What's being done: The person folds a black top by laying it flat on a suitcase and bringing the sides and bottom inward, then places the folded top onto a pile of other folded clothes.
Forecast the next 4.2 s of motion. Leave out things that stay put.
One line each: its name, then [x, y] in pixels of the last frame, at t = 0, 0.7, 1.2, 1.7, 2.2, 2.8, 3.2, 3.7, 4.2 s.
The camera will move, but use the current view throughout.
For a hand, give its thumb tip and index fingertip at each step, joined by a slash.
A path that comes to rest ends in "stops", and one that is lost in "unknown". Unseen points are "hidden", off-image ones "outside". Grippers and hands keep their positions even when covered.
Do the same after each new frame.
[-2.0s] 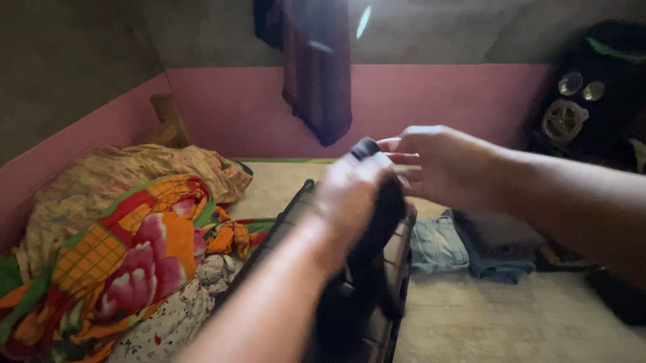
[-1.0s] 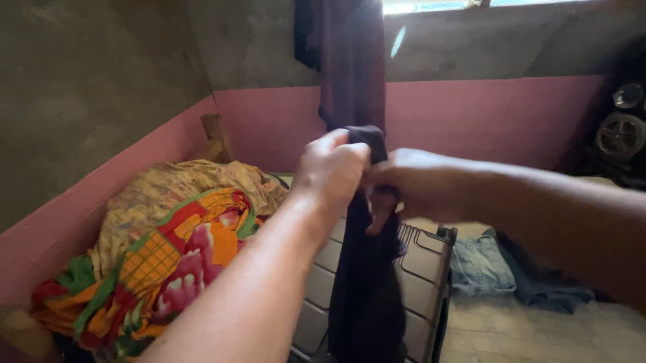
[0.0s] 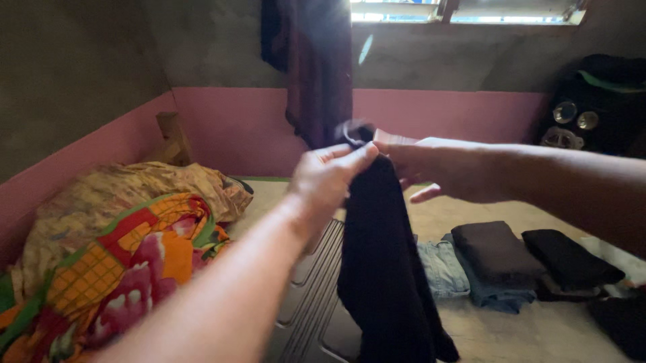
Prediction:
black tank top: [384, 267] [411, 245] [434, 239] [364, 243] [396, 220] [349, 273] [333, 265] [300, 231] [249, 254]
left hand: [373, 151]/[380, 162] [260, 296]/[255, 297] [391, 240]/[386, 224] [315, 182]/[338, 187] [351, 168]/[321, 189] [323, 160]/[335, 174] [344, 155]/[342, 172] [207, 123]/[194, 127] [183, 200]/[181, 201]
right hand: [384, 134]/[374, 167] [449, 124]/[430, 133] [400, 149]/[383, 163] [396, 154]/[387, 176] [408, 163]/[388, 178] [393, 241]/[394, 241] [351, 182]/[335, 201] [380, 214]/[385, 208] [452, 134]/[441, 139]

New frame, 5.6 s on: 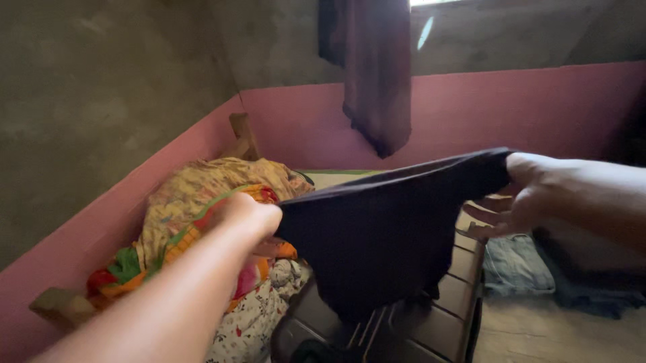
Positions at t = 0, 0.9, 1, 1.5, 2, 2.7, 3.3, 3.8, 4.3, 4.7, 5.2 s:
black tank top: [378, 240] [381, 231] [395, 183] [381, 211] [387, 194] [456, 178] [511, 220] [341, 331] [348, 311] [343, 306] [347, 295]
left hand: [265, 218]/[263, 219] [278, 179]/[305, 170] [276, 169]/[301, 160] [278, 154]/[275, 147] [263, 135]/[272, 127] [362, 157]/[360, 159] [413, 224]/[421, 225] outside outside [369, 342]/[351, 304] [444, 311]/[446, 305]
right hand: [491, 163]/[482, 180] [496, 151]/[497, 149] [505, 149]/[498, 154] [514, 104]/[509, 107] [533, 98]/[512, 106] [587, 90]/[549, 104] [562, 109]/[547, 119] [384, 207]/[382, 219] [487, 320]/[503, 332] [494, 327]/[494, 343] [482, 314]/[482, 324]

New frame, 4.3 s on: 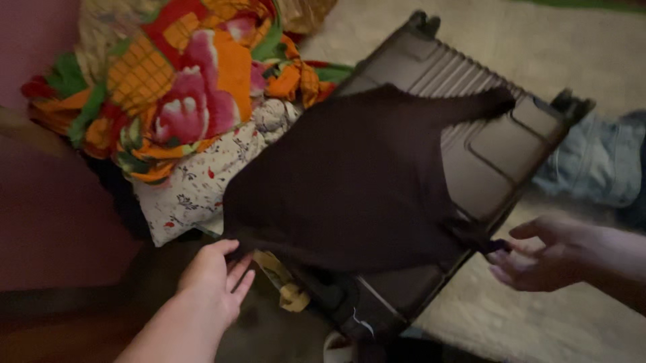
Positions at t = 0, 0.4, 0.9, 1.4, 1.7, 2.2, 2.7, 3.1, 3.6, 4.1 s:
black tank top: [343, 187] [341, 174] [342, 177] [337, 177] [343, 175] [344, 176] [323, 182] [345, 179] [345, 177] [354, 156]
left hand: [235, 246]/[227, 245] [353, 240]/[345, 189] [468, 233]/[474, 223] [482, 209]/[464, 214] [489, 204]/[467, 215] [482, 216]/[471, 220] [436, 192]/[418, 172] [273, 241]/[246, 233] [256, 250]/[270, 263] [245, 199]/[241, 207]
right hand: [516, 236]/[526, 248] [521, 247]/[508, 260] [516, 235]/[509, 246] [485, 242]/[507, 222] [488, 226]/[506, 210] [480, 229]/[482, 207] [510, 252]/[502, 257] [530, 261]/[520, 248] [510, 235]/[495, 241] [571, 162]/[573, 164]

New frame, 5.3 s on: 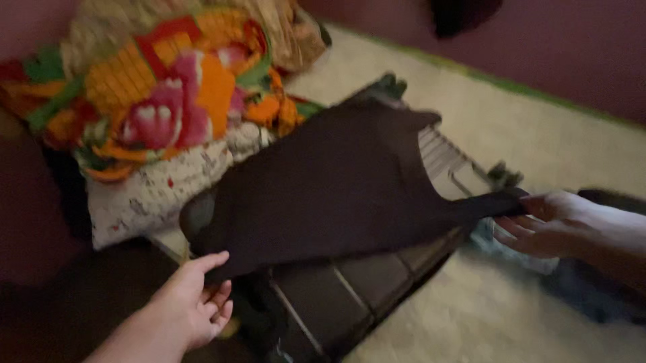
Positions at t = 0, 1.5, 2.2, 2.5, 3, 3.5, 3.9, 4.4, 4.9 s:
black tank top: [323, 192] [347, 193] [366, 201] [372, 189] [376, 181] [369, 193] [365, 196] [366, 185] [375, 209]
left hand: [223, 259]/[211, 272] [348, 125]/[338, 119] [431, 117]/[429, 97] [437, 126]/[436, 122] [463, 108]/[460, 112] [459, 84]/[454, 93] [401, 108]/[413, 106] [381, 131]/[368, 108] [394, 183]/[387, 187]
right hand: [528, 202]/[512, 202] [442, 244]/[444, 263] [509, 266]/[499, 266] [514, 246]/[510, 247] [512, 235]/[510, 240] [513, 252]/[516, 262] [514, 245]/[523, 254] [454, 244]/[463, 232] [473, 259]/[473, 277]

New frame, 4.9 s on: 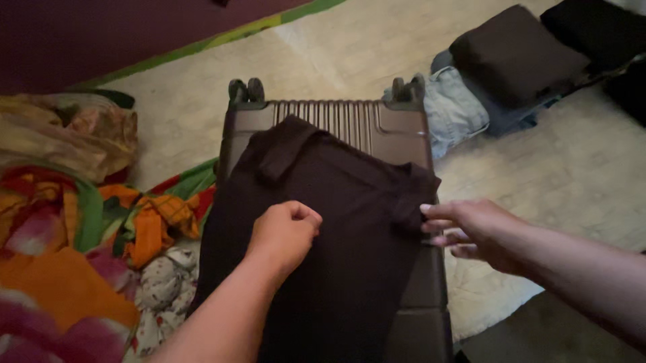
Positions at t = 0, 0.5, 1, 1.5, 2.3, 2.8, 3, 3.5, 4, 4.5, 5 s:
black tank top: [318, 247] [298, 291] [286, 278] [276, 279] [272, 275] [267, 270] [279, 273] [315, 290] [315, 282] [304, 295] [302, 306]
left hand: [311, 216]/[308, 221] outside outside outside outside outside outside outside [175, 333]/[169, 341] outside outside
right hand: [427, 211]/[436, 219] [417, 182]/[424, 197] [409, 176]/[402, 189] [382, 169]/[388, 167] [370, 152]/[366, 145] [394, 180]/[356, 174] [397, 186]/[379, 182] [348, 151]/[349, 149] [323, 156]/[321, 156] [352, 167]/[351, 165] [372, 181]/[354, 176]

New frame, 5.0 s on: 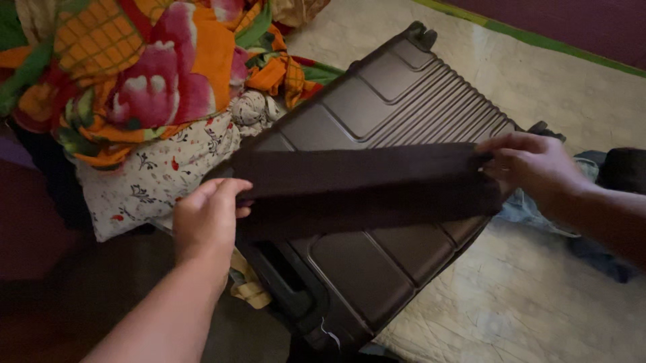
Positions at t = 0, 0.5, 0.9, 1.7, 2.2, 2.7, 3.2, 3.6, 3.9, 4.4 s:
black tank top: [363, 190] [367, 199] [373, 202] [362, 186] [404, 194] [421, 202] [411, 209] [415, 208] [409, 212] [385, 193]
left hand: [238, 187]/[250, 187] [236, 214]/[248, 212] [266, 221]/[244, 228] [270, 144]/[254, 146] [388, 173]/[364, 140] [407, 182]/[393, 165] [397, 202]/[378, 177] [400, 200]/[382, 184] [350, 187]/[317, 182] [380, 198]/[372, 158]
right hand: [492, 166]/[478, 154] [502, 161]/[488, 161] [492, 172]/[514, 172] [467, 199]/[465, 214] [461, 208]/[473, 208] [478, 221]/[489, 210] [471, 233]/[491, 223] [469, 229]/[465, 225] [466, 239]/[459, 238] [430, 232]/[433, 249]

